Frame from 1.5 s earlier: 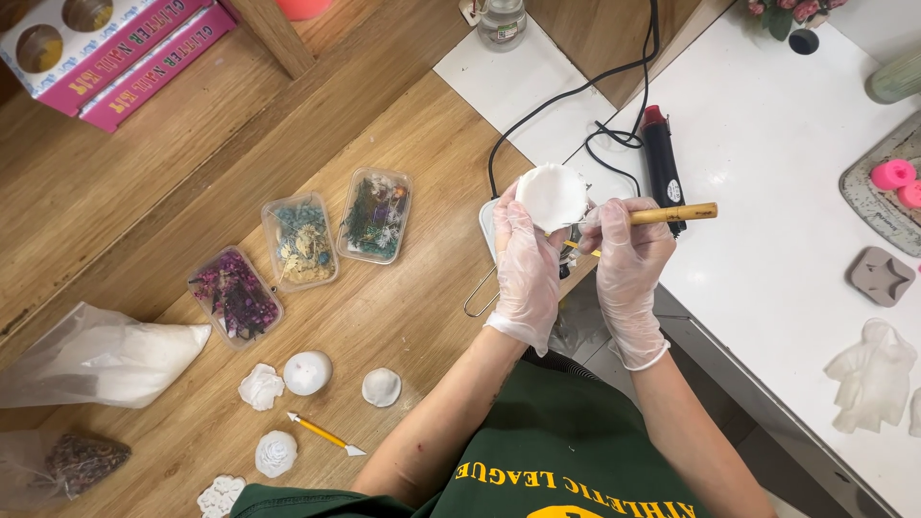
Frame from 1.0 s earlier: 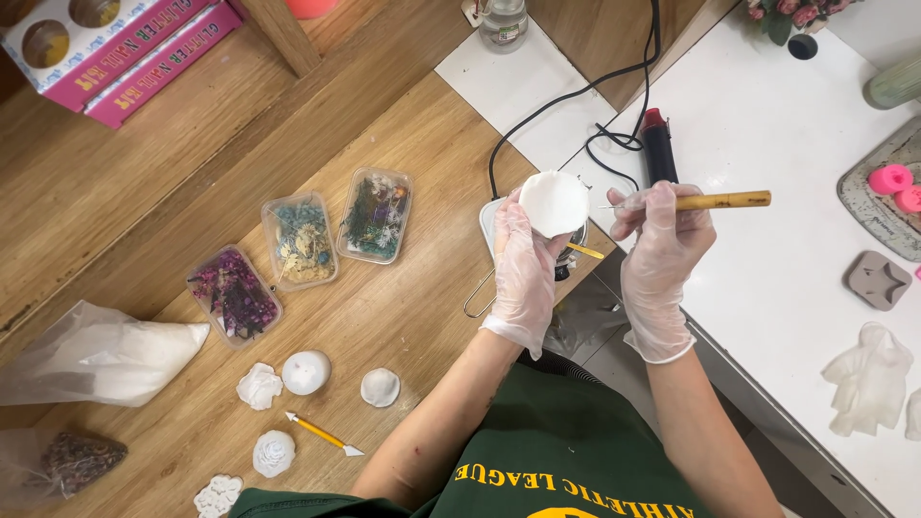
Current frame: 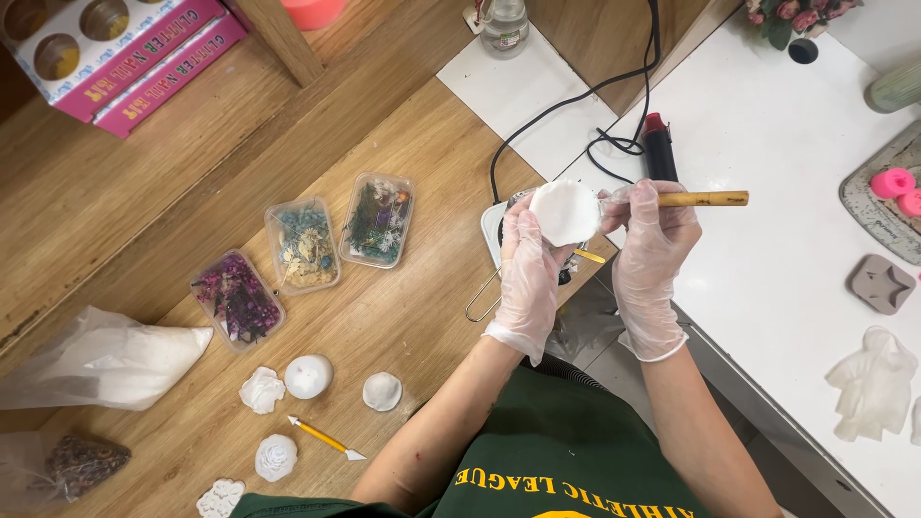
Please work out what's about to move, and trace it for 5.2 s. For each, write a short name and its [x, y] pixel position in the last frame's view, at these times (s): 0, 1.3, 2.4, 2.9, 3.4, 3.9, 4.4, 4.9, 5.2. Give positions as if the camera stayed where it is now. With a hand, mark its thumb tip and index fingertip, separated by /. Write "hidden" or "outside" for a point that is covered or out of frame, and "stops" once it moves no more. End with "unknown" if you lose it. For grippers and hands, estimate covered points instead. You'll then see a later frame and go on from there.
wooden-handled needle tool: [679, 199] [678, 196] [682, 199] [694, 197] [692, 192] [683, 181] [662, 178] [644, 183] [639, 182]
round white mold: [566, 213] [573, 227] [580, 244] [583, 248] [588, 256] [587, 267] [575, 277] [569, 283] [566, 285]
left hand: [523, 210]/[537, 193] [522, 208]/[561, 201] [534, 209]/[573, 216] [540, 204]/[580, 222] [552, 208]/[587, 234] [565, 210]/[582, 247] [573, 201]/[575, 256] [564, 187]/[586, 218] [547, 176]/[600, 213]
right hand: [642, 183]/[630, 191] [641, 188]/[632, 192] [637, 197]/[630, 207] [642, 197]/[636, 207] [640, 194]/[635, 203] [634, 192]/[630, 195] [611, 200]/[608, 205] [600, 211]/[594, 215] [597, 210]/[592, 219]

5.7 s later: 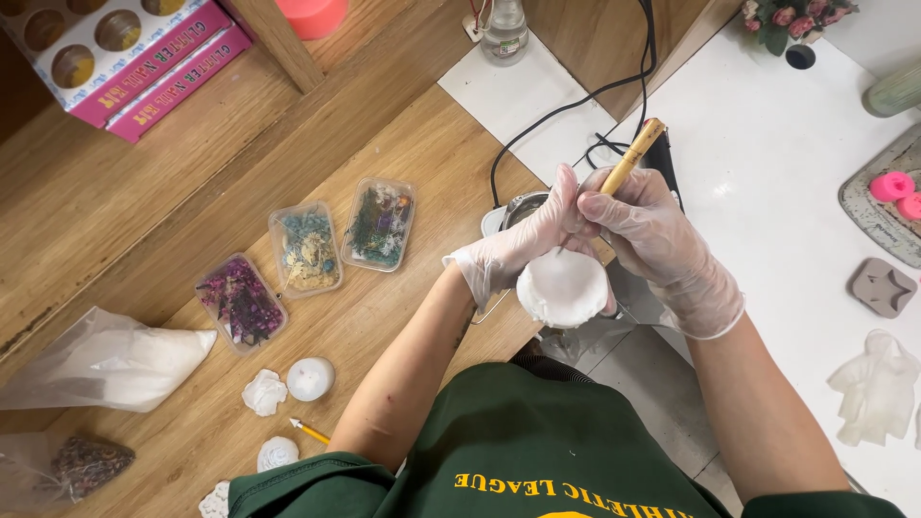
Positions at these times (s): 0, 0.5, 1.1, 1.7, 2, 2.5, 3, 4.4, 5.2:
wooden-handled needle tool: [620, 173] [616, 176] [719, 146] [741, 176] [716, 168] [688, 172] [689, 172] [701, 187] [687, 210]
round white mold: [561, 288] [554, 293] [563, 252] [568, 206] [570, 210] [581, 213] [585, 214] [578, 205] [569, 195]
left hand: [564, 165]/[610, 209] [559, 158]/[632, 201] [526, 154]/[604, 222] [525, 184]/[563, 175] [520, 185]/[560, 172] [533, 193]/[568, 174] [537, 189]/[574, 173] [532, 185]/[564, 167] [522, 183]/[551, 162]
right hand: [591, 201]/[578, 203] [592, 203]/[577, 206] [696, 139]/[664, 167] [684, 169]/[678, 169] [665, 165]/[656, 172] [634, 180]/[631, 188] [640, 181]/[633, 185] [647, 194]/[646, 202] [646, 204]/[640, 213]

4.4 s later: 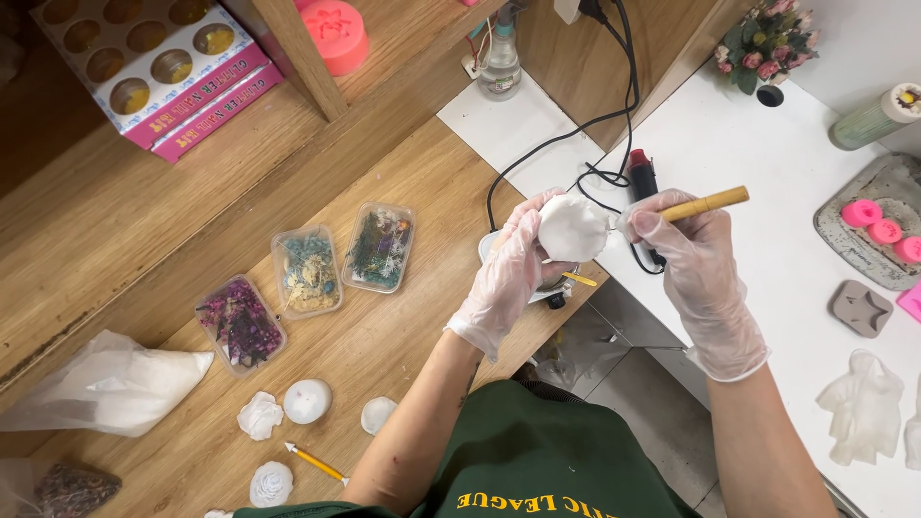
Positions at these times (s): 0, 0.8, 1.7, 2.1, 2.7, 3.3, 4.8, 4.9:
wooden-handled needle tool: [686, 210] [675, 231] [681, 196] [594, 208] [587, 208] [600, 208] [533, 259] [515, 288]
round white mold: [573, 227] [564, 218] [547, 215] [546, 212] [540, 211] [533, 214] [417, 323] [417, 323]
thin white wax shell: hidden hidden hidden hidden hidden [564, 215] [490, 298] [472, 325]
left hand: [530, 209]/[558, 192] [520, 207]/[545, 188] [509, 209]/[526, 195] [516, 212]/[528, 194] [516, 214]/[527, 194] [509, 216]/[521, 199] [451, 325]/[484, 275] [461, 338]/[460, 301]
right hand: [637, 217]/[636, 224] [636, 226]/[631, 234] [646, 207]/[635, 197] [565, 222]/[579, 217] [565, 213]/[566, 202] [574, 215]/[573, 219] [516, 281]/[509, 287] [493, 316]/[490, 306]

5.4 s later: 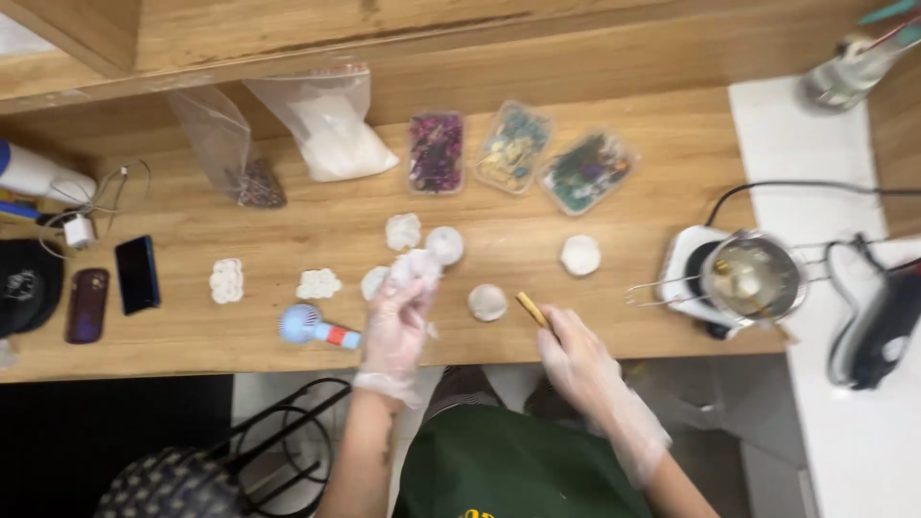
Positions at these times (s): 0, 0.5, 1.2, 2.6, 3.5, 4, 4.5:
wooden-handled needle tool: [538, 315] hidden hidden hidden [565, 284] stops
thin white wax shell: [414, 270] [331, 277] [348, 273] [616, 238] [603, 218] [592, 219] [588, 244]
crumpled white wax piece: [403, 232] [403, 232] [420, 217] hidden [638, 260] [599, 272] [626, 255]
left hand: [418, 281]/[411, 256] [307, 281]/[306, 264] [286, 266]/[299, 251] [593, 236]/[601, 212] [583, 203]/[591, 180] [569, 204]/[569, 186] [576, 190]/[599, 210]
right hand: [543, 333]/[542, 309] [512, 280]/[513, 252] [420, 211]/[416, 199] [657, 229]/[655, 215] [640, 220]/[641, 214] [602, 222]/[593, 235] [635, 242]/[642, 256]

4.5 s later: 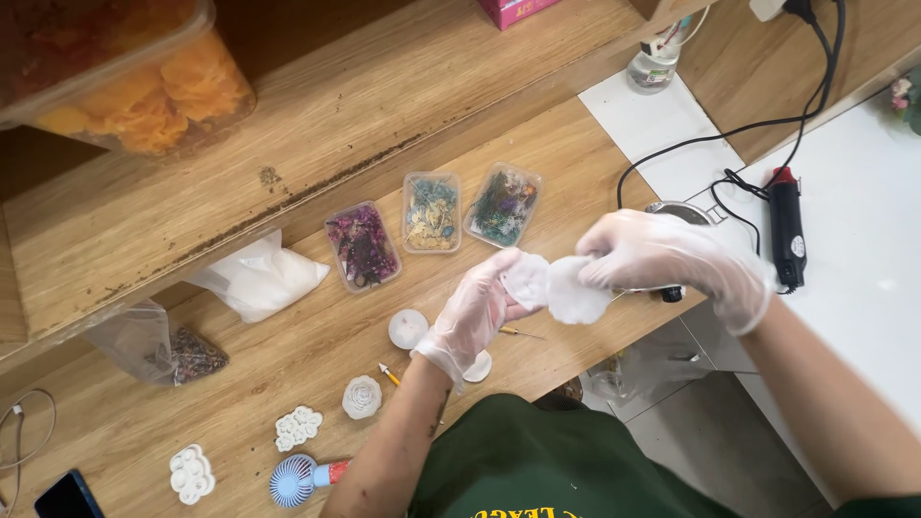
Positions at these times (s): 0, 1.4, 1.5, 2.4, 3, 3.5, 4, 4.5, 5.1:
thin white wax shell: [530, 282] [557, 278] [565, 276] [638, 244] [658, 239] stops
crumpled white wax piece: [578, 292] [604, 286] [635, 271] [713, 220] hidden hidden hidden hidden hidden
gold metal spoon: [691, 262] [691, 262] [691, 262] [691, 262] [691, 262] [691, 262] [679, 264] [679, 248] [677, 246]
left hand: [509, 251]/[535, 259] [567, 269]/[566, 258] [571, 272]/[574, 257] [677, 229]/[678, 227] [658, 227]/[650, 215] [559, 289]/[556, 280] [620, 291]/[594, 277] [609, 301]/[607, 262] [608, 299]/[606, 262]
right hand: [581, 279]/[590, 286] [613, 279]/[603, 282] [660, 269]/[648, 270] [760, 195]/[750, 212] [720, 228]/[700, 189] [727, 288]/[743, 281] [714, 267]/[739, 269] [706, 244]/[694, 242] [714, 247]/[702, 246]

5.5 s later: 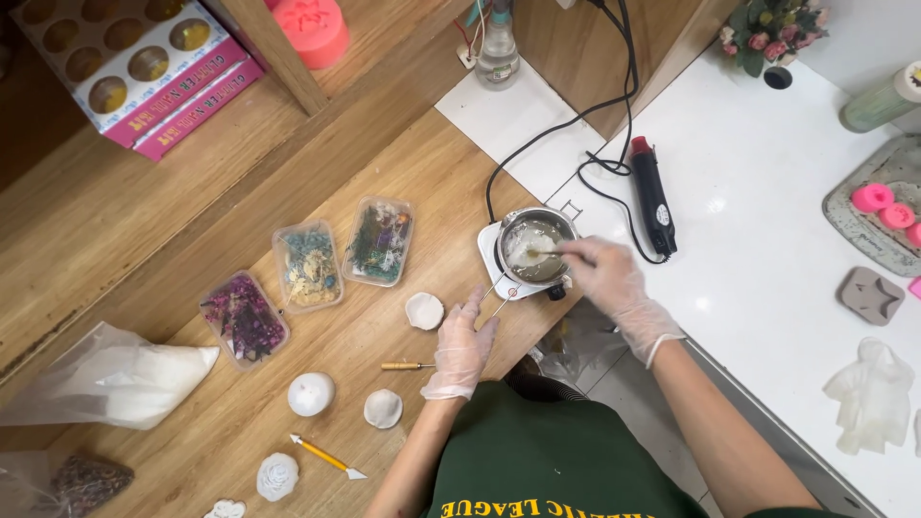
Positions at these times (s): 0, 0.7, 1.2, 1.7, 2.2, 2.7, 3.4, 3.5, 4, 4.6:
round white mold: [423, 311] [423, 311] [423, 311] [430, 312] [478, 265] [540, 245] [545, 236] stops
gold metal spoon: [551, 253] [554, 260] [551, 267] [554, 274] [618, 234] stops
left hand: [497, 321]/[480, 286] [293, 419]/[279, 416] [406, 330]/[381, 316] [442, 325]/[430, 289] [500, 287]/[475, 228] [559, 270]/[536, 213] [558, 263]/[547, 197] [557, 263]/[546, 198] [557, 245]/[527, 208] [563, 252]/[533, 214]
right hand: [569, 256]/[564, 253] [580, 267]/[571, 257] [584, 275]/[575, 264] [586, 271]/[578, 263] [569, 263]/[581, 236] [559, 253]/[548, 224] [570, 228]/[561, 225] [574, 229]/[559, 224] [572, 228]/[561, 219] [567, 236]/[561, 218]

